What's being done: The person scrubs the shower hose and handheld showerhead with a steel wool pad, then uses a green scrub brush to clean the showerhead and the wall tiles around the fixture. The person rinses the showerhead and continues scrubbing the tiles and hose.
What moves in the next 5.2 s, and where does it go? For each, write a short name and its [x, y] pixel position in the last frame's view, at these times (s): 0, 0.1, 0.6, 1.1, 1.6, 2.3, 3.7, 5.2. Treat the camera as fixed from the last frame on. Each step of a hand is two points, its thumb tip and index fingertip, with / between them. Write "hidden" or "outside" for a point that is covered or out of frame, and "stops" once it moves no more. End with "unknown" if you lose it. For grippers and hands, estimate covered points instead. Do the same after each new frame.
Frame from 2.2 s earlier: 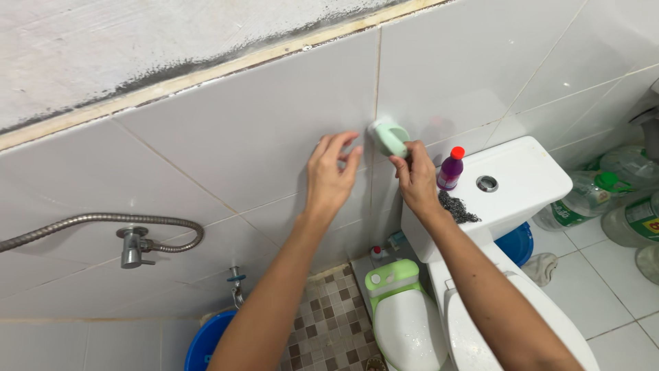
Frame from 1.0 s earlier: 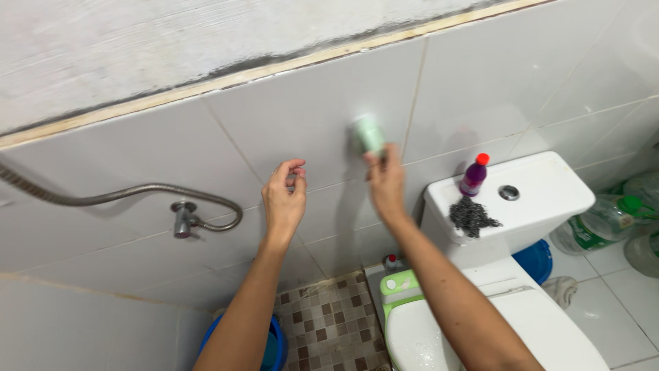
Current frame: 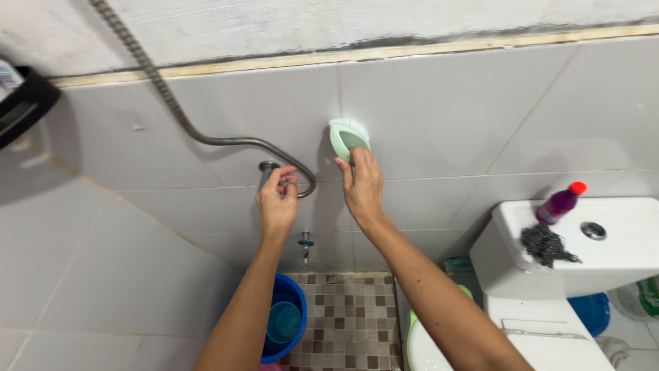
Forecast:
green scrub brush: [349, 140] [339, 148] [316, 153] [318, 153] [315, 171] [329, 165] [329, 164] [352, 166]
metal shower hose: [218, 141] [218, 141] [230, 140] [181, 160] [203, 144] [219, 139] [234, 124] [254, 136]
left hand: [292, 183]/[294, 171] [276, 180]/[277, 169] [280, 153]/[277, 156] [249, 175]/[255, 181] [247, 181]/[248, 184] [261, 189]/[262, 186] [305, 166]/[317, 162] [346, 182]/[347, 170]
right hand: [339, 161]/[351, 160] [327, 164]/[338, 162] [307, 169]/[318, 165] [313, 168]/[322, 168] [312, 182]/[321, 183] [328, 177]/[334, 178] [329, 175]/[332, 178] [352, 183]/[355, 180]

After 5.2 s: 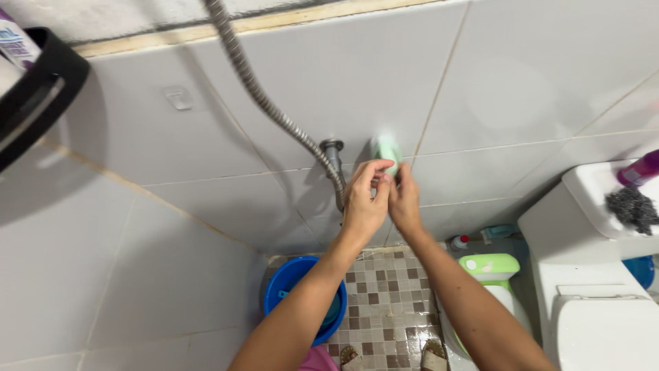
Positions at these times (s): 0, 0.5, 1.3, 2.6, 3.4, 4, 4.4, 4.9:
green scrub brush: [386, 155] [399, 157] [317, 163] [311, 148] [299, 157] [256, 150] [249, 137] [284, 153]
metal shower hose: [283, 121] [296, 112] [317, 99] stops
left hand: [385, 174]/[387, 160] [391, 180]/[395, 166] [314, 164]/[314, 165] [312, 141]/[314, 139] [311, 165]/[309, 158] [260, 163]/[262, 160] [252, 147]/[256, 149] [291, 161]/[293, 160]
right hand: [386, 173]/[389, 170] [396, 176]/[399, 173] [331, 198]/[323, 184] [321, 167]/[336, 144] [326, 166]/[339, 143] [324, 170]/[332, 143] [322, 169]/[328, 146] [336, 167]/[337, 152]

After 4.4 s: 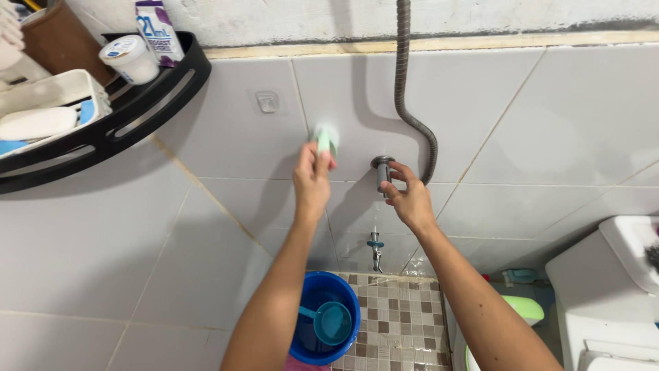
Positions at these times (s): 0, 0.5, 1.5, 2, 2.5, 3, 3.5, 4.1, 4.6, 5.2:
green scrub brush: [324, 143] [347, 163] [331, 171] [369, 176] [337, 161] [348, 160] [369, 152] [388, 161] [407, 179] [397, 183]
left hand: [326, 152]/[328, 155] [353, 171]/[354, 171] [338, 178]/[341, 176] [373, 183]/[372, 178] [340, 174]/[342, 172] [357, 169]/[356, 165] [393, 173]/[393, 173] [393, 146]/[397, 152] [383, 184]/[388, 173] [352, 189]/[355, 179]
right hand: [384, 182]/[391, 162] [396, 182]/[397, 169] [400, 176]/[407, 171] [397, 173]/[402, 175] [392, 180]/[404, 176] [386, 182]/[399, 177] [418, 178]/[415, 164] [400, 183]/[401, 173] [398, 199]/[407, 191] [399, 199]/[404, 188]

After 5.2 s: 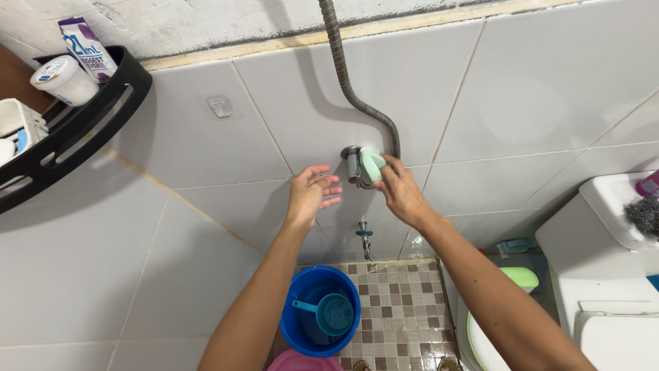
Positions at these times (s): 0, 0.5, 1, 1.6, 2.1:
green scrub brush: [371, 166] [370, 183] [372, 196] [355, 175] [349, 166]
left hand: [327, 179]/[329, 168] [333, 192]/[334, 184] [376, 209]/[365, 201] [361, 189]/[359, 187] [358, 175]/[352, 170]
right hand: [375, 182]/[379, 170] [372, 191]/[374, 180] [372, 214]/[371, 200] [386, 174]/[379, 168] [398, 180]/[393, 166]

